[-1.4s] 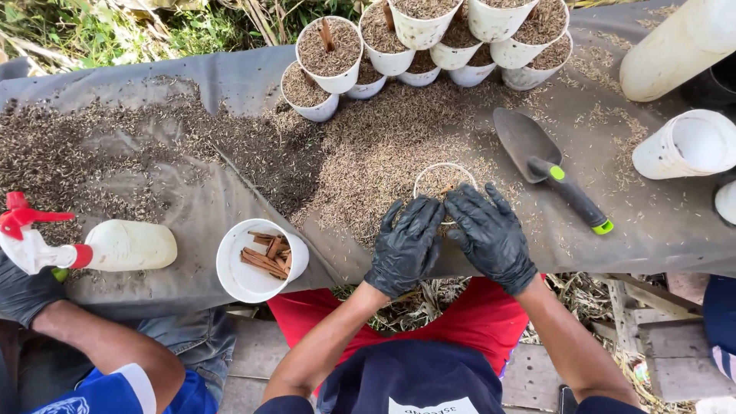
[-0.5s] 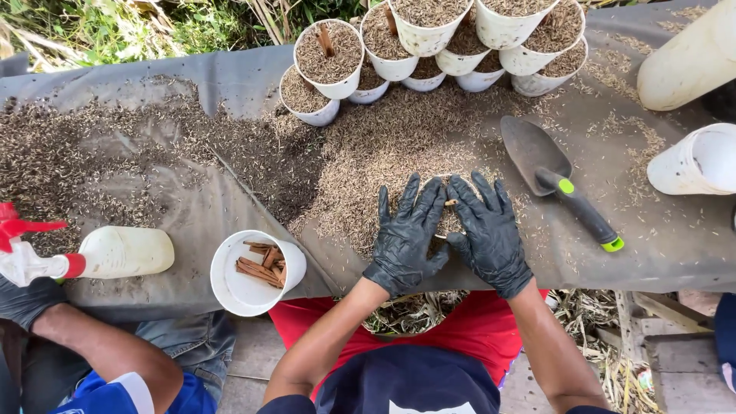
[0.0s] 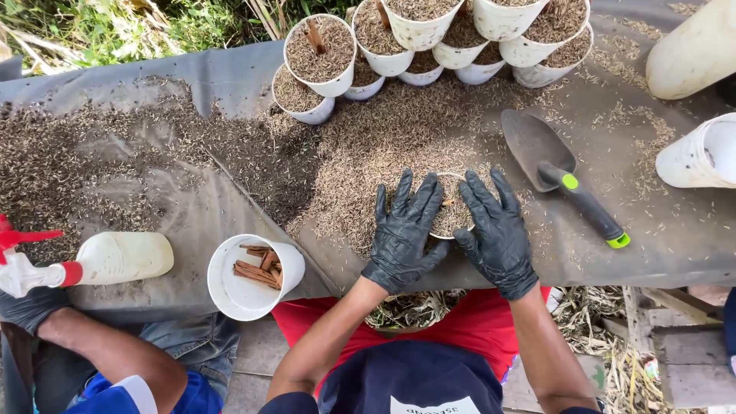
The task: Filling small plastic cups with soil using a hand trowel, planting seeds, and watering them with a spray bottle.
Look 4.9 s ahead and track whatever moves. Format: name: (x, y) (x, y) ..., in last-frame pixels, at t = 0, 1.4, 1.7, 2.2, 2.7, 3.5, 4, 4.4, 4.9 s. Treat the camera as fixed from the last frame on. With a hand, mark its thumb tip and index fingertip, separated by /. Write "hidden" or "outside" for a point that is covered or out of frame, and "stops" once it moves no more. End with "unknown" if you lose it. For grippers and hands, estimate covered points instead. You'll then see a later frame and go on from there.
white cup filled with soil and a cutting: (449, 207) (446, 208) (438, 207) (364, 86) (338, 37) (336, 26) (340, 22) (338, 16) (336, 16)
left hand: (445, 245)/(441, 185) (438, 239)/(413, 197) (430, 237)/(395, 196) (365, 124)/(305, 87) (334, 71)/(283, 31) (370, 50)/(276, 19) (379, 40)/(292, 6) (375, 33)/(292, 1) (378, 30)/(278, 4)
right hand: (451, 234)/(460, 184) (451, 236)/(481, 185) (446, 234)/(481, 185) (389, 134)/(414, 71) (357, 83)/(388, 32) (397, 59)/(421, 9) (426, 25)/(435, 5) (431, 25)/(445, 2) (434, 29)/(436, 5)

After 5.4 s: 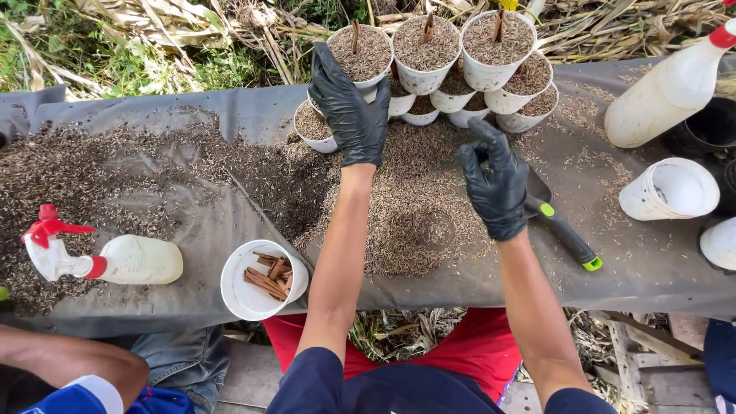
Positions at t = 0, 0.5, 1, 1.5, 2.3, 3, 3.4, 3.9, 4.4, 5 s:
white spray bottle with red trigger: (665, 94) (665, 94) (665, 94) (665, 94) (651, 99) (554, 227) (500, 249) (503, 245) (505, 246) (489, 299)
stack of empty white plastic cups: (670, 190) (670, 190) (670, 190) (670, 190) (670, 190) (670, 190) (670, 190) (661, 188) (620, 199) (616, 215)
left hand: (384, 72)/(318, 49) (373, 133)/(323, 111) (383, 323)/(382, 326) (372, 323)/(365, 338) (415, 326)/(421, 322) (492, 326)/(468, 261) (514, 306)/(472, 228) (517, 299)/(472, 227) (514, 300)/(469, 226) (492, 360)/(451, 271)
right hand: (462, 146)/(472, 124) (532, 209)/(541, 200) (478, 254)/(479, 252) (724, 251)/(719, 249) (735, 18)/(702, 43) (563, 174)/(556, 197) (505, 217)/(517, 211) (633, 201)/(648, 194) (583, 225)/(611, 201) (502, 271)/(500, 205)

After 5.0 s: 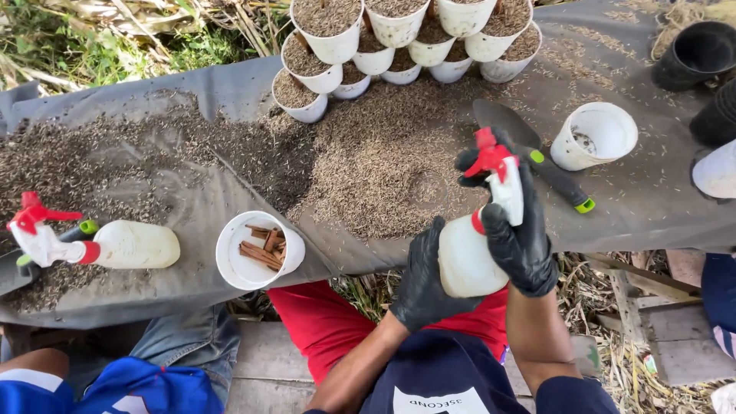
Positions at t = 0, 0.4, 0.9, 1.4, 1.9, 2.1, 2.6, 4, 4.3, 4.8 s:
white spray bottle with red trigger: (476, 241) (436, 269) (473, 281) (482, 283) (446, 271) (431, 272) (414, 293) (424, 251) (441, 256) (466, 258)
left hand: (484, 301)/(438, 220) (455, 315)/(401, 252) (466, 328)/(435, 250) (460, 328)/(443, 250) (445, 318)/(406, 248) (437, 317)/(393, 253) (426, 330)/(386, 273) (440, 306)/(388, 230) (448, 314)/(406, 230) (451, 320)/(435, 224)
right hand: (477, 199)/(474, 139) (426, 238)/(433, 175) (503, 247)/(510, 186) (562, 251)/(556, 184) (490, 228)/(468, 186) (457, 223)/(454, 167) (415, 248)/(422, 196) (443, 179)/(446, 139) (467, 190)/(473, 137) (538, 196)/(546, 156)

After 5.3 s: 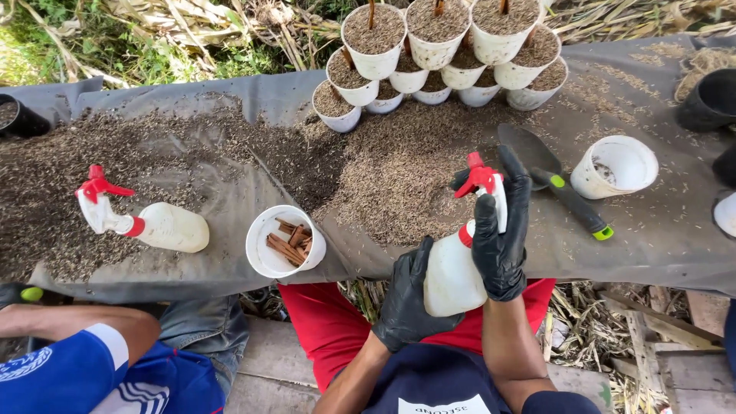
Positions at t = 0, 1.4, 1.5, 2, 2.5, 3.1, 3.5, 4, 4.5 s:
white spray bottle with red trigger: (459, 261) (474, 256) (460, 257) (433, 260) (468, 257) (498, 257) (458, 245) (420, 270) (465, 272)
left hand: (463, 310)/(428, 239) (469, 321)/(445, 228) (463, 321)/(430, 232) (452, 316)/(403, 235) (467, 318)/(438, 231) (476, 312)/(471, 230) (460, 300)/(431, 226) (443, 317)/(391, 253) (461, 325)/(437, 250)
right hand: (492, 195)/(500, 152) (517, 193)/(532, 144) (495, 193)/(512, 144) (430, 199)/(444, 145) (497, 198)/(511, 149) (570, 204)/(576, 171) (495, 184)/(493, 153) (416, 208)/(416, 162) (500, 211)/(497, 176)

